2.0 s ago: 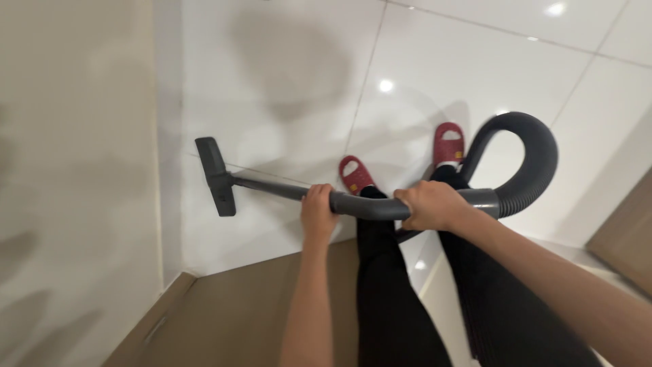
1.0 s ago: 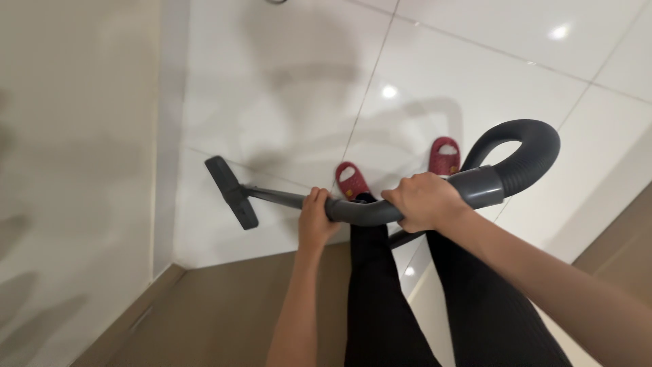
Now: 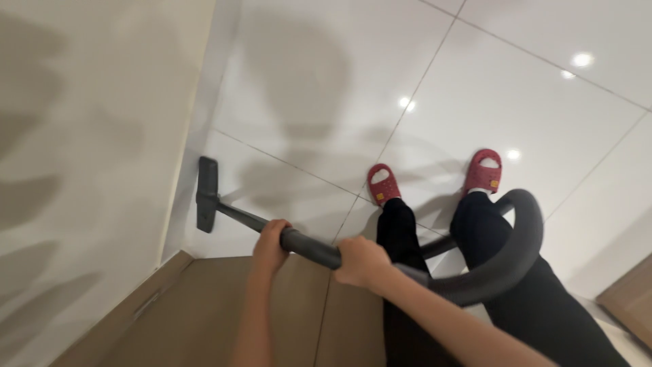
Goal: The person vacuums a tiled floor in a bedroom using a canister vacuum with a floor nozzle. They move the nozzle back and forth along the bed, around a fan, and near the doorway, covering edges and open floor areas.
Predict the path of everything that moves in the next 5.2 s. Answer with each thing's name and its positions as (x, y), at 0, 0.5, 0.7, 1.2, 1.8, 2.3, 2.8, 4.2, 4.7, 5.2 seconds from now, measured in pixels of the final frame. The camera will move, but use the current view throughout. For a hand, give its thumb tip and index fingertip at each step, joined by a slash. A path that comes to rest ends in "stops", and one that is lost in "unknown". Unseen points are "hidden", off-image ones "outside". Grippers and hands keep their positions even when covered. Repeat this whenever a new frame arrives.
dark grey vacuum wand with floor nozzle and hose: (277, 232) (349, 229) (315, 236) (264, 246) (310, 234) (341, 228) (293, 248) (267, 240) (241, 237) (235, 250)
left hand: (286, 253)/(290, 231) (363, 249)/(362, 227) (322, 255)/(326, 230) (274, 263)/(276, 235) (330, 248)/(324, 228) (354, 245)/(354, 220) (304, 250)/(295, 238) (282, 231)/(262, 230) (252, 227)/(233, 232) (257, 241)/(234, 245)
right hand: (342, 271)/(345, 264) (438, 266)/(432, 248) (389, 274)/(391, 264) (315, 300)/(325, 287) (365, 270)/(375, 261) (424, 260)/(421, 247) (354, 249)/(349, 247) (302, 219)/(301, 225) (259, 210)/(261, 219) (269, 223)/(261, 233)

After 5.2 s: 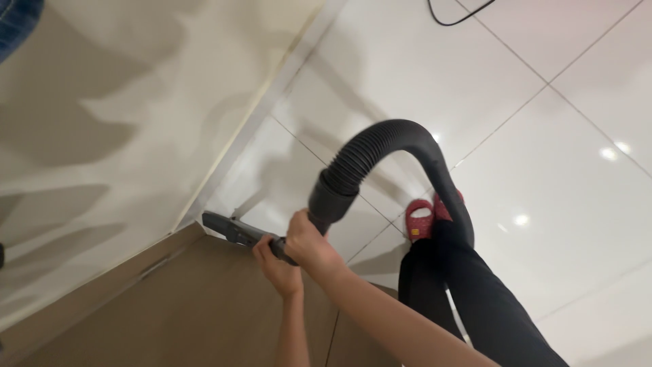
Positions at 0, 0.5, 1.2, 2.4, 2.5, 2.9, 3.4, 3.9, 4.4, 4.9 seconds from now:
dark grey vacuum wand with floor nozzle and hose: (277, 246) (307, 246) (330, 253) (336, 249) (347, 243) (418, 259) (515, 235) (370, 239) (286, 253) (271, 257)
brown wooden door with metal handle: (224, 311) (224, 311) (224, 311) (224, 311) (224, 311) (224, 311) (224, 311) (224, 311) outside outside
left hand: (295, 241)/(273, 239) (330, 258)/(318, 235) (359, 268)/(353, 245) (385, 353)/(371, 346) (401, 358)/(388, 348) outside outside outside outside outside
right hand: (325, 229)/(312, 236) (360, 230)/(357, 232) (379, 222)/(376, 216) (431, 232)/(412, 205) (454, 237)/(440, 204) (542, 266)/(528, 232) outside (485, 208)/(473, 177) (348, 201)/(337, 179) (328, 202)/(318, 182)

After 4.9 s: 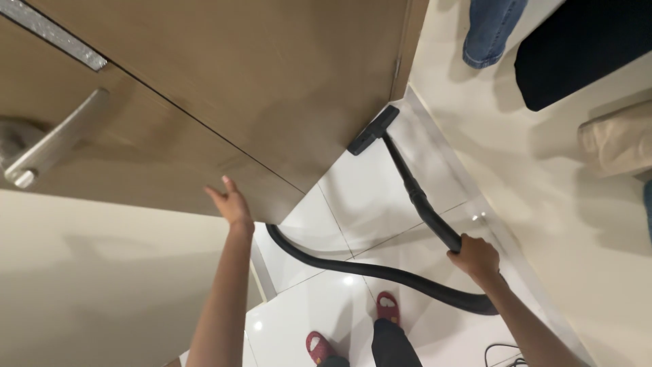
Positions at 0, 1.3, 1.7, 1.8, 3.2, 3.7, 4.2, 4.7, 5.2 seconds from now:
dark grey vacuum wand with floor nozzle and hose: (414, 191) (408, 262) (402, 340) (400, 357) (435, 330) (423, 344) outside outside outside
brown wooden door with metal handle: (204, 102) (229, 123) (229, 123) (229, 123) (238, 95) (239, 74) (269, 82) (372, 119) (467, 133)
left hand: (227, 178)/(205, 187) (280, 266)/(286, 257) (255, 325)/(264, 319) (260, 336)/(270, 331) (276, 248)/(246, 238) (224, 191)/(185, 176) (276, 224)/(234, 209) (386, 213)/(364, 189) (436, 298)/(427, 277)
right hand: (450, 253)/(461, 250) (404, 336)/(414, 333) outside outside outside outside outside outside outside

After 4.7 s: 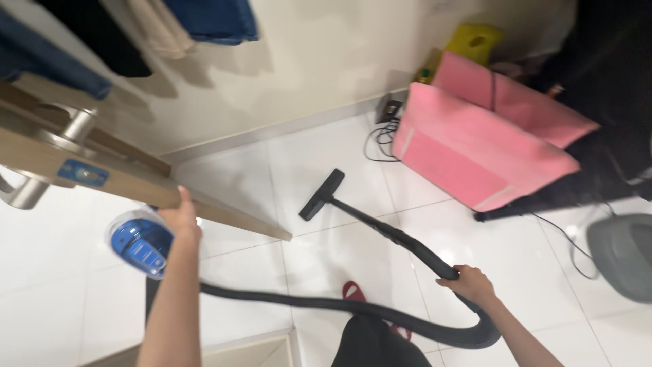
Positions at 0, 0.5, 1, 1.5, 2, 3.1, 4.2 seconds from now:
dark grey vacuum wand with floor nozzle and hose: (392, 233) (386, 229) (371, 237) (344, 237) (409, 258) (411, 250) (399, 234)
brown wooden door with metal handle: (112, 178) (129, 115) (150, 142) (172, 107) (186, 118) (227, 70) (252, 183)
left hand: (179, 184)/(164, 199) (252, 168)/(249, 173) (274, 159)/(274, 159) (293, 153)/(292, 153) (264, 156)/(269, 154) (312, 117)/(313, 118) (300, 225)/(304, 222)
right hand: (437, 281)/(450, 282) (422, 280)/(437, 278) (397, 298)/(407, 303) (352, 298)/(366, 304) (431, 338)/(440, 356) (408, 309)/(417, 314) (442, 282)/(445, 273)

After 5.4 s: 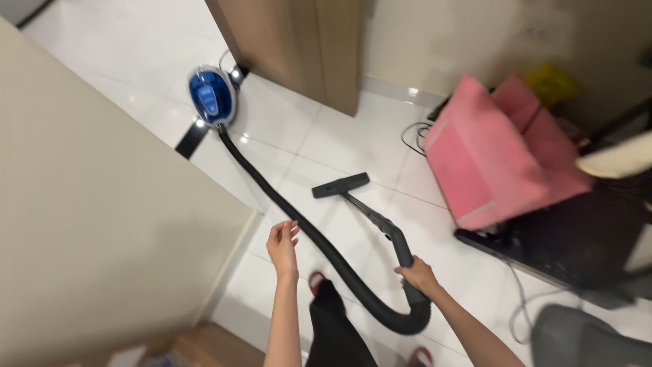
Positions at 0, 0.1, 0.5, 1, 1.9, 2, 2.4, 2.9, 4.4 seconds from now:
dark grey vacuum wand with floor nozzle and hose: (382, 222) (397, 233) (442, 263) (443, 276) (398, 252) (389, 241) (346, 202) (351, 194) (455, 217)
blue and white vacuum canister: (211, 97) (211, 97) (267, 117) (283, 129) (263, 122) stops
left hand: (287, 224)/(292, 222) (316, 238)/(321, 235) (409, 277)/(413, 275) (394, 262)/(391, 258) (350, 253)/(351, 249) (334, 242)/(336, 238) (290, 211)/(292, 209) (275, 212)/(277, 211) (485, 230)/(480, 235)
right hand: (394, 271)/(404, 268) (414, 282)/(421, 276) (482, 316)/(487, 297) (483, 337)/(489, 320) (429, 307)/(440, 302) (423, 296)/(432, 292) (375, 243)/(384, 241) (382, 234)/(388, 232) (488, 288)/(492, 284)

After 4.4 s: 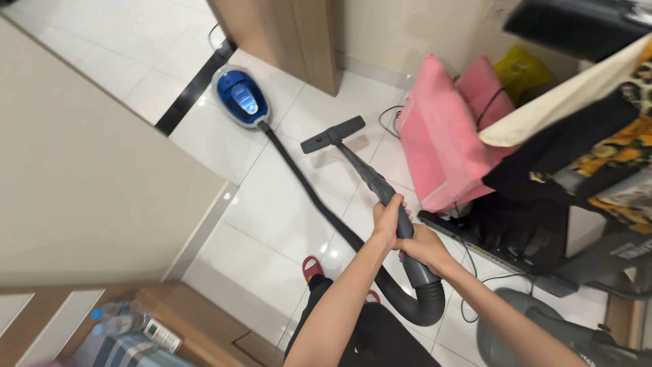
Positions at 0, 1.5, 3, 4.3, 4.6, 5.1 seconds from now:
dark grey vacuum wand with floor nozzle and hose: (376, 183) (322, 202) (281, 147) (262, 133) (242, 134) (207, 134)
left hand: (404, 197)/(402, 203) (338, 199)/(341, 206) (300, 148)/(303, 154) (281, 133)/(284, 136) (259, 138)/(261, 144) (221, 137)/(223, 147)
right hand: (391, 247)/(398, 246) (353, 237)/(363, 225) (306, 179)/(319, 176) (295, 163)/(303, 163) (268, 169)/(276, 167) (223, 167)/(232, 168)

